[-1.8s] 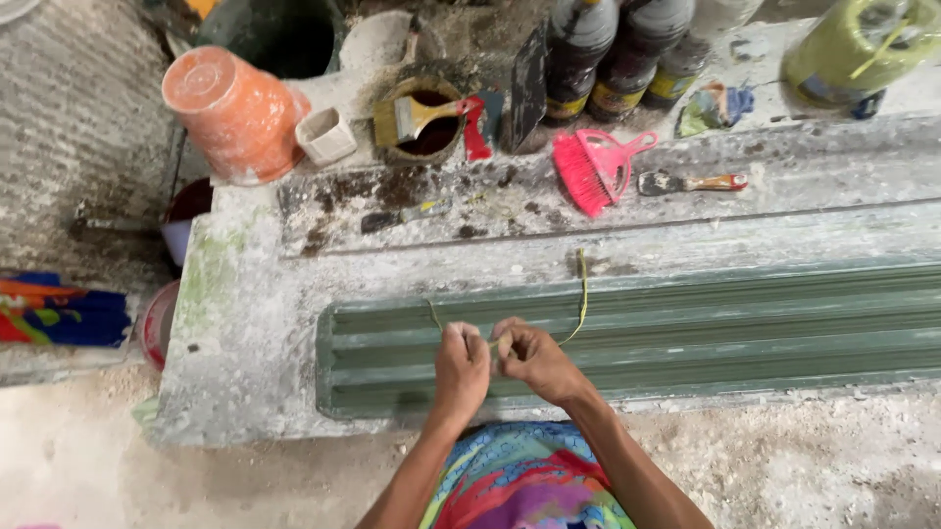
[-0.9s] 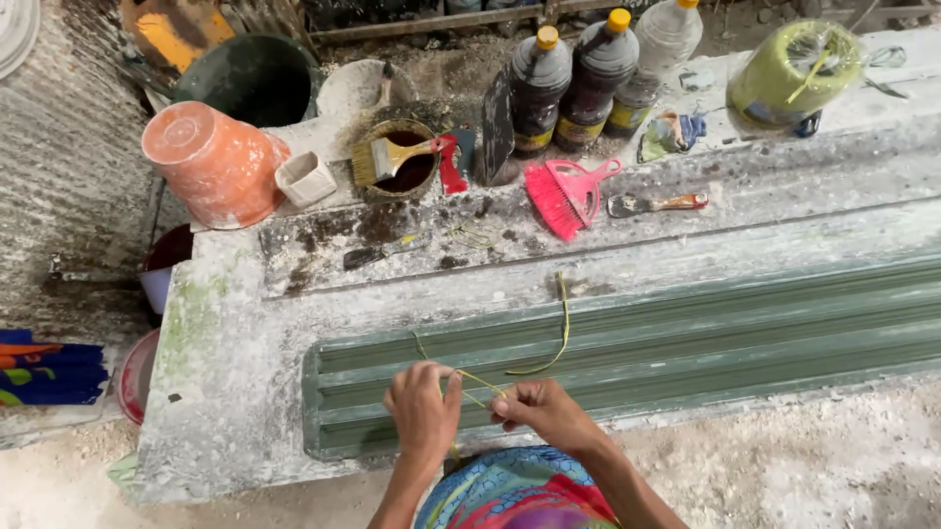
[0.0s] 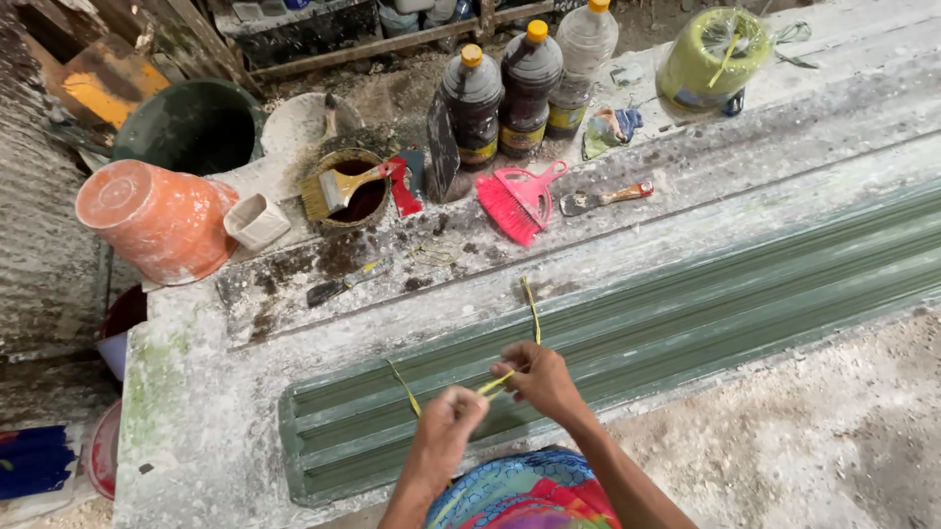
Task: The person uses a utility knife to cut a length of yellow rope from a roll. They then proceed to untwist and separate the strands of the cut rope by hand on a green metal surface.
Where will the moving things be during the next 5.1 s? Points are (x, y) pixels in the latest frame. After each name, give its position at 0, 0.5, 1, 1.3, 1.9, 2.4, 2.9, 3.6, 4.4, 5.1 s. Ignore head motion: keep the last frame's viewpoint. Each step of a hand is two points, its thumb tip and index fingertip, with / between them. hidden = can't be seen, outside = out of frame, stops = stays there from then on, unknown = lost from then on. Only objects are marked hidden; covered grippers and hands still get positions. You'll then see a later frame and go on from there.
thin yellow rope strand: (496, 384) (490, 381) (456, 385) (493, 390) (468, 329) (427, 236) stops
yellow rope strand: (412, 400) (412, 400) (412, 400) (412, 400) (349, 398) (357, 395) (385, 385) (371, 397) (353, 418) (384, 404)
left hand: (483, 404)/(481, 416) (494, 413)/(501, 419) (433, 378)/(417, 372) (501, 418)/(502, 434) (411, 406)/(401, 413) (417, 434)/(414, 448) (445, 435)/(445, 445) (422, 396)/(421, 398) (445, 399)/(446, 396) (443, 396)/(438, 412)
right hand: (498, 371)/(501, 365) (477, 366)/(499, 381) (481, 398)/(502, 410) (487, 368)/(504, 379) (460, 314)/(465, 323) (440, 272)/(440, 290) (430, 368)/(426, 375) (469, 383)/(466, 387) (470, 416)/(464, 387) (456, 410)/(464, 404)

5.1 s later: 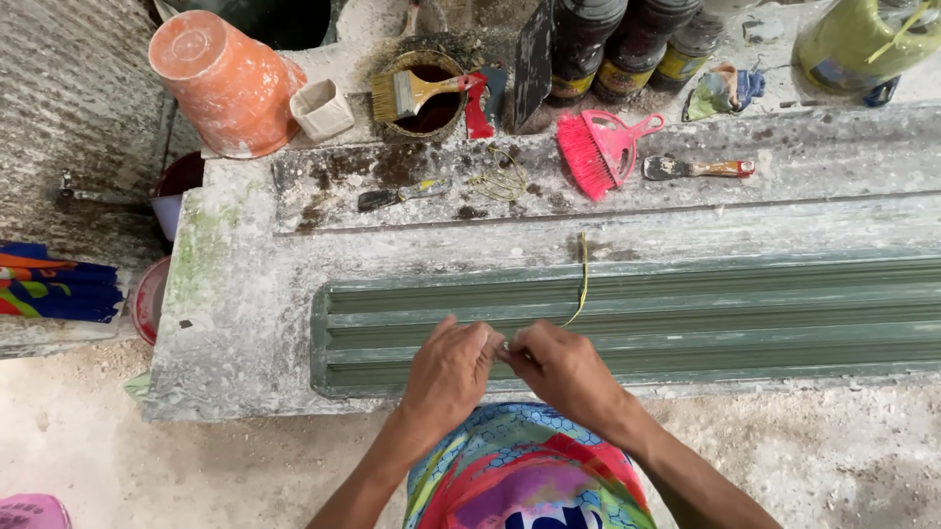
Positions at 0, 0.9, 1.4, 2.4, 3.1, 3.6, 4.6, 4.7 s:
yellow rope strand: (504, 347) (506, 330) (514, 334) (503, 327) (523, 332) (516, 335) (511, 325) (534, 331)
left hand: (496, 341)/(486, 355) (509, 361)/(493, 316) (509, 341)/(512, 330) (487, 313)/(492, 320) (516, 353)/(514, 355) (506, 359)/(501, 369) (505, 327)/(508, 338) (537, 359)/(538, 368)
right hand: (506, 358)/(516, 355) (517, 331)/(520, 333) (515, 341)/(516, 326) (522, 388)/(489, 341) (521, 322)/(524, 320) (528, 334)/(527, 321) (515, 329)/(529, 344) (514, 313)/(540, 328)

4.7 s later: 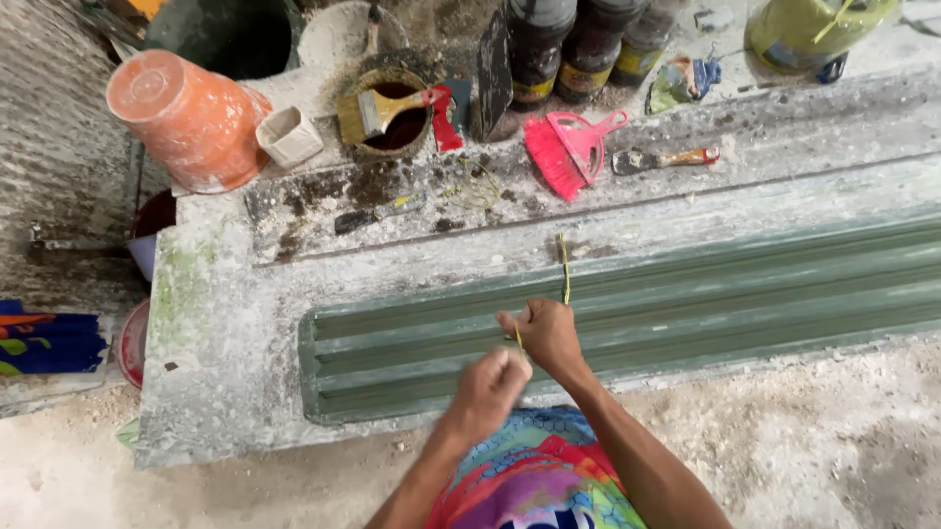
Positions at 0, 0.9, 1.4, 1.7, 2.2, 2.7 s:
yellow rope strand: (519, 341) (521, 334) (487, 334) (520, 347) (471, 326) (429, 309)
left hand: (526, 368)/(528, 376) (536, 350)/(517, 373) (469, 330)/(451, 317) (516, 366)/(521, 374) (440, 326)/(445, 337) (409, 325)/(407, 325)
right hand: (500, 323)/(527, 335) (516, 306)/(522, 301) (514, 333)/(514, 317) (515, 320)/(515, 306) (501, 317)/(506, 324) (451, 306)/(456, 312)

